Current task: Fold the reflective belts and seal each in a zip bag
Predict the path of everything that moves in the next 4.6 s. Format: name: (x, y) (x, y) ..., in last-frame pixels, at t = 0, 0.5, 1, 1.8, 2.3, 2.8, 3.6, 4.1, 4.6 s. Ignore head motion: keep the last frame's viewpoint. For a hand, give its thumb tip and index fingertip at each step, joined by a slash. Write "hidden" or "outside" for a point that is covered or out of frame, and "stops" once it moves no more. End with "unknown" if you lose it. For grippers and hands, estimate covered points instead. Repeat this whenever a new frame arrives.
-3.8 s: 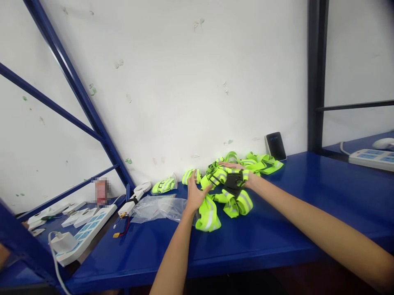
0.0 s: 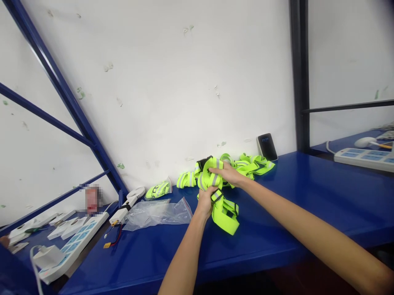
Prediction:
neon yellow reflective belt: (217, 193) (215, 199) (217, 197) (223, 211) (207, 207) (210, 198) (212, 186) (207, 202) (211, 204)
left hand: (218, 187)/(214, 183) (210, 186)/(206, 184) (217, 186)/(214, 182) (220, 216)/(227, 214) (200, 186)/(185, 179) (200, 173)/(195, 165) (217, 194)/(216, 186) (211, 216)/(210, 214) (192, 205)/(197, 204)
right hand: (208, 170)/(207, 168) (212, 179)/(206, 176) (221, 184)/(209, 170) (216, 168)/(207, 161) (218, 192)/(209, 190) (216, 202)/(211, 204) (215, 164)/(215, 162) (212, 181)/(205, 174) (217, 200)/(208, 203)

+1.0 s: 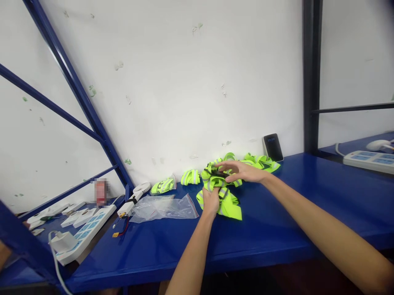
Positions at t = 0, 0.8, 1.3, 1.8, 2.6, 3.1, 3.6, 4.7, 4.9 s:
neon yellow reflective belt: (222, 193) (228, 206) (212, 202) (215, 194) (217, 182) (212, 197) (216, 200) (218, 187) (217, 187)
left hand: (222, 183)/(219, 179) (226, 211)/(232, 209) (206, 181)/(191, 175) (205, 170)/(200, 162) (222, 190)/(221, 183) (216, 210)/(215, 209) (198, 199)/(202, 199) (208, 180)/(213, 180) (210, 183)/(206, 178)
right hand: (227, 181)/(215, 167) (222, 165)/(213, 158) (223, 189)/(214, 186) (221, 197)/(216, 200) (221, 161)/(221, 159) (217, 177)/(211, 171) (222, 196)/(213, 198) (219, 173)/(215, 178) (226, 167)/(224, 168)

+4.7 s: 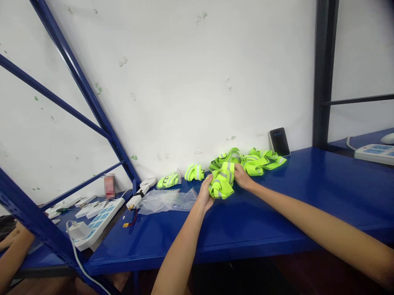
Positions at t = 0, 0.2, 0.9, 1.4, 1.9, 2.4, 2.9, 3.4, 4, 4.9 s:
neon yellow reflective belt: (222, 181) (221, 181) (222, 184) (225, 188) (224, 193) (224, 187) (221, 188) (220, 197) (220, 195) (220, 177)
clear zip bag: (177, 200) (177, 200) (177, 200) (177, 200) (177, 200) (177, 200) (177, 200) (177, 200) (177, 200) (188, 195)
left hand: (213, 174)/(217, 174) (214, 177)/(211, 172) (229, 187)/(216, 170) (231, 190)/(221, 176) (210, 177)/(217, 191) (206, 174)/(218, 179) (208, 174)/(214, 176) (218, 184)/(219, 183) (209, 176)/(212, 177) (194, 178)/(200, 176)
right hand: (224, 167)/(219, 172) (231, 161)/(228, 162) (223, 177)/(214, 171) (221, 181)/(222, 177) (223, 202)/(217, 180) (222, 179)/(221, 176) (219, 182)/(220, 176) (219, 207)/(216, 198) (220, 203)/(215, 193) (217, 174)/(219, 167)

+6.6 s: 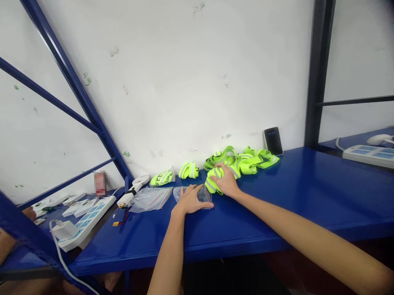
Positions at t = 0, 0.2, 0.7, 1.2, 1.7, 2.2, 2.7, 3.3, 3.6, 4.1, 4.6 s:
neon yellow reflective belt: (216, 179) (217, 179) (218, 176) (217, 177) (213, 180) (212, 181) (217, 189) (214, 189) (215, 191) (217, 191) (216, 187)
clear zip bag: (192, 194) (190, 191) (194, 188) (192, 191) (190, 193) (189, 194) (189, 193) (186, 194) (185, 194) (186, 195) (196, 184)
left hand: (212, 205)/(204, 184) (212, 197)/(204, 180) (217, 198)/(207, 173) (217, 194)/(206, 172) (218, 196)/(203, 171) (218, 197)/(203, 172) (216, 202)/(212, 183) (213, 201)/(205, 180) (213, 202)/(206, 182) (215, 203)/(209, 182) (219, 199)/(206, 173)
right hand: (214, 176)/(215, 168) (216, 173)/(218, 167) (217, 168)/(221, 164) (215, 170)/(219, 164) (211, 176)/(214, 169) (211, 176)/(211, 167) (216, 194)/(205, 175) (213, 191)/(208, 182) (213, 191)/(210, 184) (214, 191)/(210, 184) (215, 188)/(211, 181)

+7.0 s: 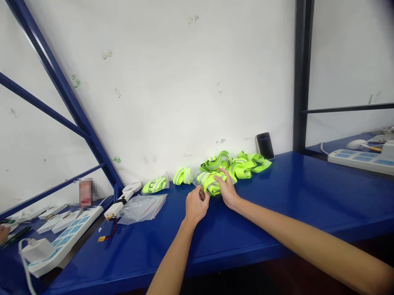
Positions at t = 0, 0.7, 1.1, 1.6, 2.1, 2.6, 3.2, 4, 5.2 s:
neon yellow reflective belt: (212, 182) (205, 180) (206, 182) (207, 183) (207, 189) (207, 192) (206, 189) stops
clear zip bag: (204, 180) (196, 173) (199, 176) (199, 175) (201, 183) (202, 187) (201, 186) (198, 186) (206, 184)
left hand: (207, 192)/(205, 197) (196, 190)/(194, 198) (194, 192)/(193, 197) (197, 192)/(196, 198) (202, 193)/(200, 192) (203, 193)/(203, 196) (204, 191)/(205, 195) (201, 191)/(204, 191) (204, 192)/(203, 189)
right hand: (214, 177)/(214, 170) (210, 181)/(213, 165) (211, 183)/(204, 177) (210, 183)/(208, 172) (207, 190)/(205, 179) (209, 192)/(204, 191) (208, 187)/(206, 180) (214, 193)/(201, 185) (208, 192)/(210, 187)

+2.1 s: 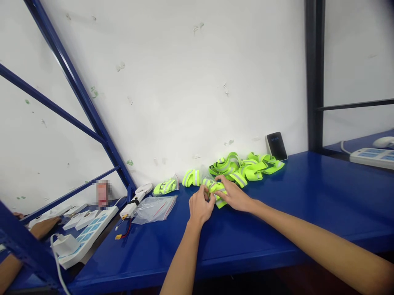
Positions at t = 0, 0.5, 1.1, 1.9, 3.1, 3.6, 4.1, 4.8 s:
neon yellow reflective belt: (216, 191) (217, 194) (215, 191) (213, 191) (215, 191) (214, 188) (213, 183) (207, 189)
left hand: (212, 194)/(209, 193) (213, 194)/(213, 198) (214, 193)/(215, 197) (211, 193)/(213, 193) (214, 194)/(212, 191) (213, 192)/(211, 194) (210, 189)/(209, 185) (202, 190)/(204, 189)
right hand: (217, 191)/(214, 181) (219, 194)/(214, 193) (217, 189)/(215, 182) (223, 195)/(210, 186) (217, 194)/(219, 189) (217, 187)/(217, 187) (214, 187)/(216, 186) (209, 186)/(210, 187)

